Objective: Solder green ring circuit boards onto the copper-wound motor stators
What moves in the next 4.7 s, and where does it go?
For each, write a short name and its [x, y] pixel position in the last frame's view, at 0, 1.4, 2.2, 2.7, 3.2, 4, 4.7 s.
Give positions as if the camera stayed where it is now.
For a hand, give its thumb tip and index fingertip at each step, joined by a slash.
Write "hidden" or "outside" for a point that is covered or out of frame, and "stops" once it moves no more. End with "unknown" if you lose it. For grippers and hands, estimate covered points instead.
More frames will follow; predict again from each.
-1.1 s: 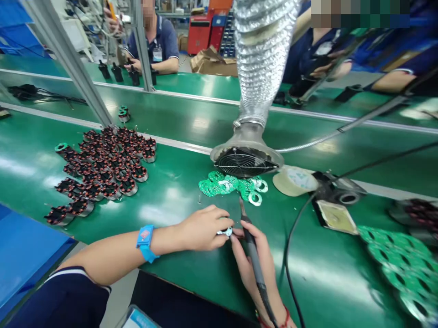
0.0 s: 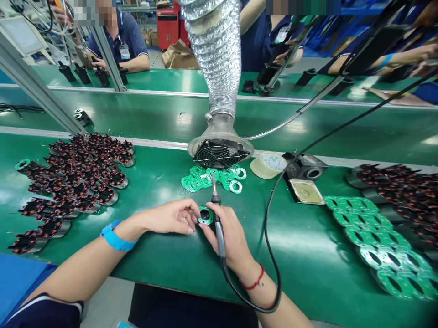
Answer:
soldering iron: [218, 225] [247, 243] [223, 236] [211, 233] [251, 236] [250, 235] [226, 224]
left hand: [195, 237]/[197, 218] [191, 214]/[190, 217] [196, 211]/[196, 212] [194, 207]/[195, 210] [192, 207]/[192, 209] [192, 208]/[191, 209] [198, 216]/[196, 217]
right hand: [204, 221]/[206, 205] [236, 239]/[226, 230] unknown

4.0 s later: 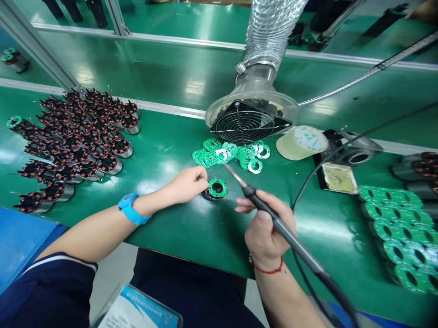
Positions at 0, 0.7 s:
soldering iron: [275, 221] [243, 205]
left hand: [203, 184]/[202, 186] [210, 193]/[208, 195]
right hand: [255, 209]/[253, 193] [217, 198]/[229, 178]

